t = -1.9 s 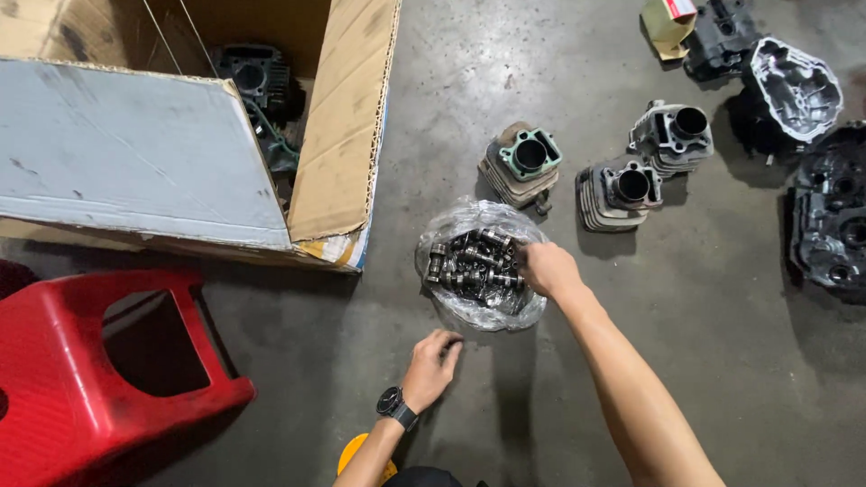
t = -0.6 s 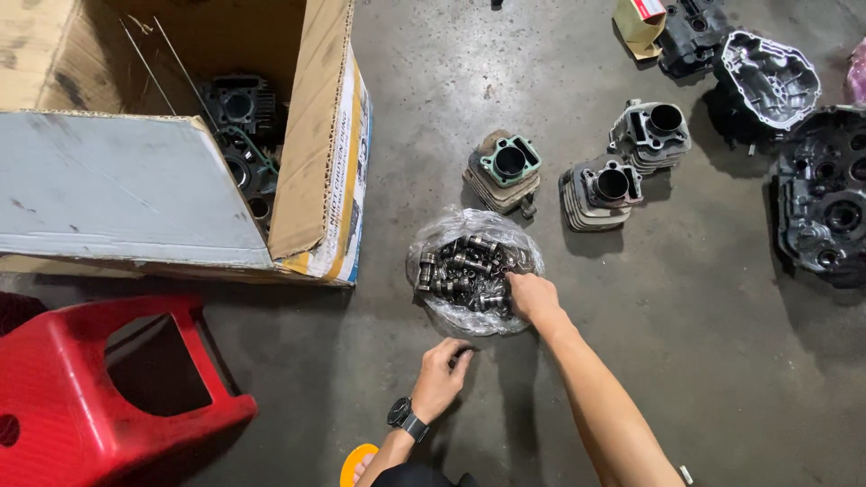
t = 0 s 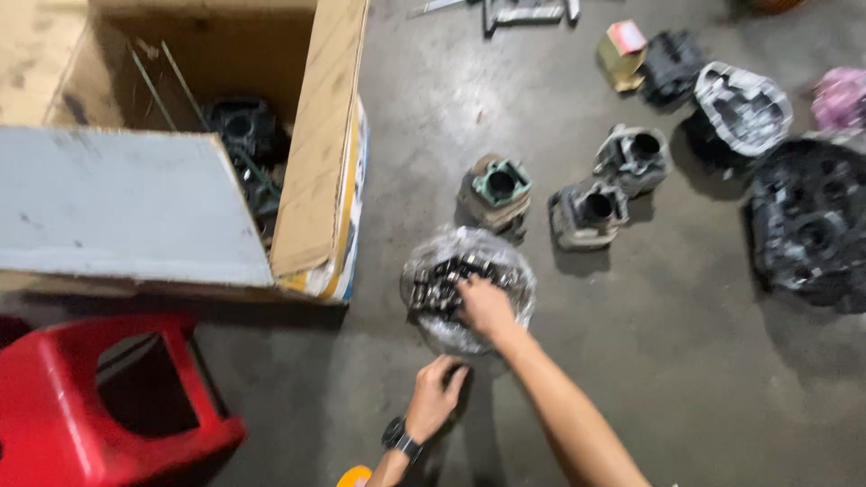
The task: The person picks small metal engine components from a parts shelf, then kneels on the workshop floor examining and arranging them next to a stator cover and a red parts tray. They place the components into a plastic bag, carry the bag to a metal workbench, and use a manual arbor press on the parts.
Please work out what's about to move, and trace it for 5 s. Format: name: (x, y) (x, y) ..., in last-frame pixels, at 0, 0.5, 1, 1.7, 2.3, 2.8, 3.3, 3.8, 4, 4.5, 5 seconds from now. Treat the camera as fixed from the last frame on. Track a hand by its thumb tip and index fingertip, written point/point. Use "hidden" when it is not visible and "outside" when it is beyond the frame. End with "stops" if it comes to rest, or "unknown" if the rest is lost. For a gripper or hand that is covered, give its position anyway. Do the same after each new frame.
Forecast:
small steel camshaft: hidden hidden (450, 281) (426, 303) (434, 294) (429, 312) (419, 316) (427, 319) (425, 316) (432, 310) (425, 312)
left hand: (465, 368)/(465, 362) (447, 367)/(446, 360) (431, 353)/(433, 347) (412, 319)/(407, 298) (424, 319)/(416, 299) (421, 330)/(431, 320) (405, 339)/(411, 330) (419, 331)/(416, 320) (423, 327)/(416, 311) (421, 325)/(418, 314) (410, 313)/(428, 333)
right hand: (461, 314)/(462, 290) (458, 305)/(460, 292) (447, 290)/(458, 280) (445, 307)/(437, 288) (453, 290)/(451, 289) (491, 286)/(493, 279) (465, 287)/(467, 281) (444, 302)/(444, 304) (447, 301)/(447, 307) (446, 304)/(448, 304) (443, 310)/(448, 306)

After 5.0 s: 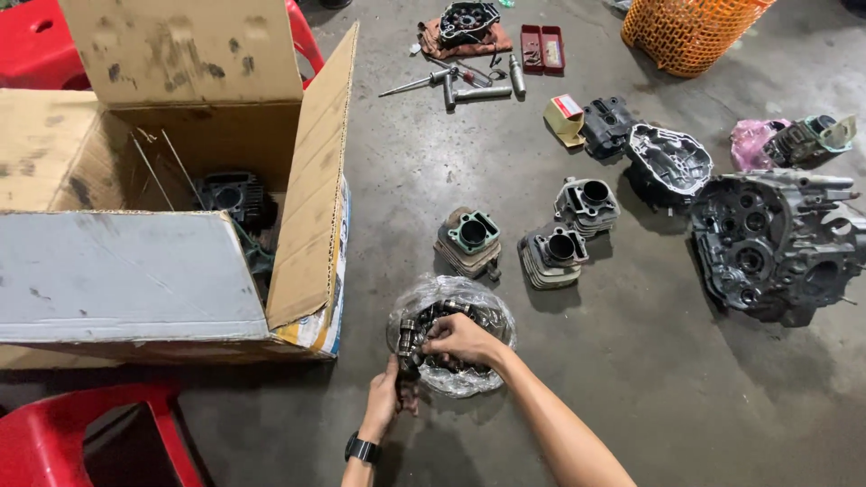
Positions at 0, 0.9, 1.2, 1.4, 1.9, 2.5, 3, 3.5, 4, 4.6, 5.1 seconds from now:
small steel camshaft: (409, 354) (415, 359) (420, 361) (420, 360) (407, 360) (400, 347) (422, 321) (416, 338) (416, 336) (402, 337) (430, 348)
left hand: (395, 357)/(413, 376) (412, 369)/(410, 355) (416, 376)/(408, 355) (416, 375)/(409, 355) (413, 368)/(400, 346) (406, 360)/(393, 336) (404, 335)/(392, 321) (406, 360)/(395, 328) (395, 350)/(391, 337) (403, 340)/(391, 335) (405, 330)/(389, 323)
right hand: (426, 349)/(430, 346) (431, 347)/(435, 349) (434, 350)/(441, 355) (433, 350)/(440, 356) (425, 357)/(445, 341) (406, 340)/(413, 327) (456, 317)/(440, 327) (444, 329)/(433, 327) (441, 355)/(430, 324) (515, 324)/(522, 321) (496, 361)/(511, 360)

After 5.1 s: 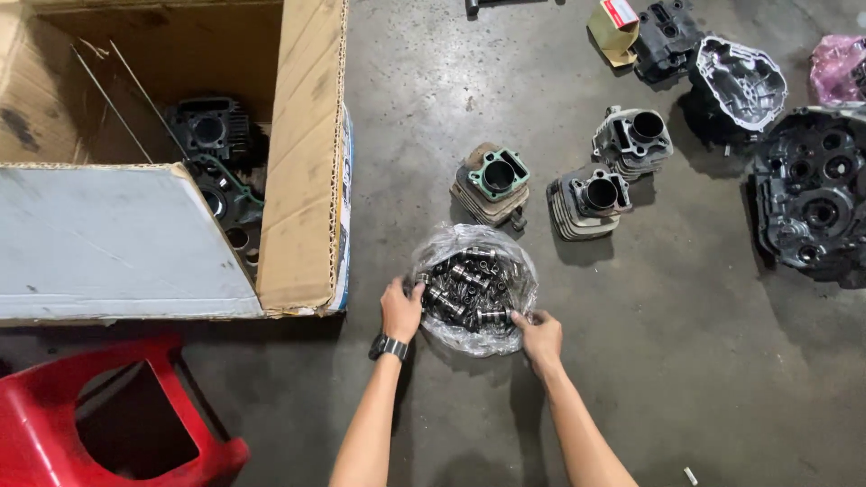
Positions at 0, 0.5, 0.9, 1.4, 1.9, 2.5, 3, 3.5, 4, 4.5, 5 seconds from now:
clear plastic bag of engine parts: (474, 289) (477, 289) (480, 294) (494, 293) (653, 253) hidden hidden hidden hidden hidden outside
left hand: (418, 282)/(399, 273) (418, 290)/(399, 286) (452, 263)/(433, 235) (436, 261)/(438, 263) (538, 226)/(536, 229) unknown
right hand: (514, 314)/(529, 312) (539, 283)/(536, 284) (500, 324)/(520, 328) (544, 293)/(534, 285) (695, 279)/(676, 270) unknown

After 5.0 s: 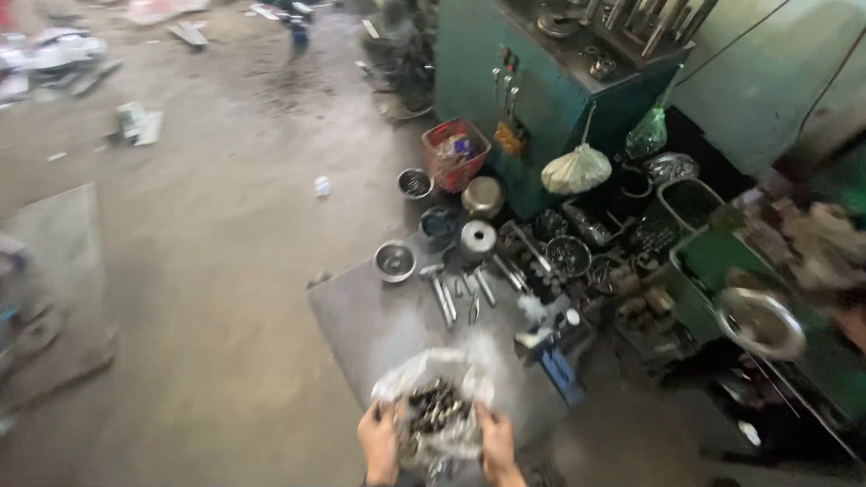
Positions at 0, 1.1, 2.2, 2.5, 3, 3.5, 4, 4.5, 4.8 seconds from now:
clear plastic bag of engine parts: (434, 406) (384, 318) stops
short dark steel punch: (468, 284) (468, 284) (468, 284) (474, 281) (456, 304) (465, 305) stops
short shiny flanged steel pin: (457, 288) (457, 288) (457, 288) (465, 286) (456, 313) stops
small steel hammer: (483, 283) (483, 283) (483, 283) (483, 283) (483, 283) (492, 275) (499, 316) stops
left hand: (390, 402)/(395, 402) (343, 310)/(333, 308) (409, 312)/(411, 306) (420, 319)/(422, 314) (444, 314)/(446, 301) (440, 318)/(440, 296) (432, 314)/(429, 291) (430, 317)/(429, 293) (432, 324)/(428, 295)
right hand: (481, 404)/(480, 411) (427, 323)/(434, 324) (474, 283)/(480, 282) (465, 290)/(477, 287) (461, 317)/(464, 313) (504, 297)/(506, 293) (512, 334)/(514, 332) (521, 278)/(524, 276) (525, 291)/(526, 292)

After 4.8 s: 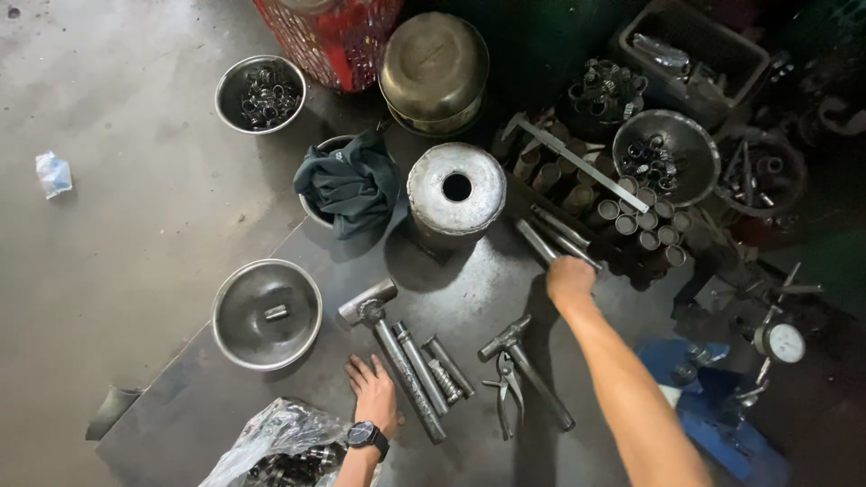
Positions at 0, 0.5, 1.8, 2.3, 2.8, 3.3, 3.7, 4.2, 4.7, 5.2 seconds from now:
steel camshaft with bearing: hidden hidden hidden hidden hidden hidden (306, 439) outside (456, 431) (450, 418)
thick steel rod: (547, 253) (598, 292) stops
left hand: (398, 417)/(370, 357) (404, 418)/(374, 357) (414, 389)/(402, 364) (303, 462)/(297, 459) (317, 420)/(299, 432) (285, 420)/(269, 444) (311, 447)/(302, 447) outside outside/(440, 457) (445, 467)/(434, 437)
right hand: (557, 270)/(558, 270) (524, 223)/(510, 232) (432, 340)/(428, 287) (444, 417)/(440, 411) (480, 472)/(478, 463) outside/(446, 486) outside (455, 478)/(452, 455) (505, 444)/(468, 435) (474, 456)/(467, 410)

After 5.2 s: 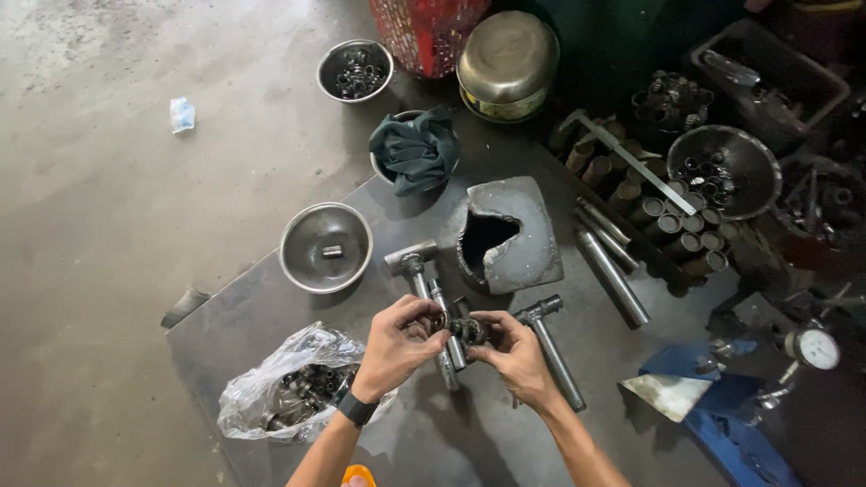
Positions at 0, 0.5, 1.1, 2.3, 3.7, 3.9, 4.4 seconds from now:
steel camshaft with bearing: (457, 329) (466, 238) (514, 220) stops
left hand: (446, 336)/(442, 315) (475, 246)/(468, 223) (507, 222)/(507, 210) (504, 227)/(501, 211) (456, 324)/(455, 318) (458, 325)/(456, 318) (458, 339)/(458, 331)
right hand: (471, 351)/(472, 317) (544, 262)/(574, 254) (542, 264)/(557, 265) (544, 261)/(559, 266) (485, 365)/(480, 355) (489, 372)/(479, 360) (484, 388)/(484, 364)

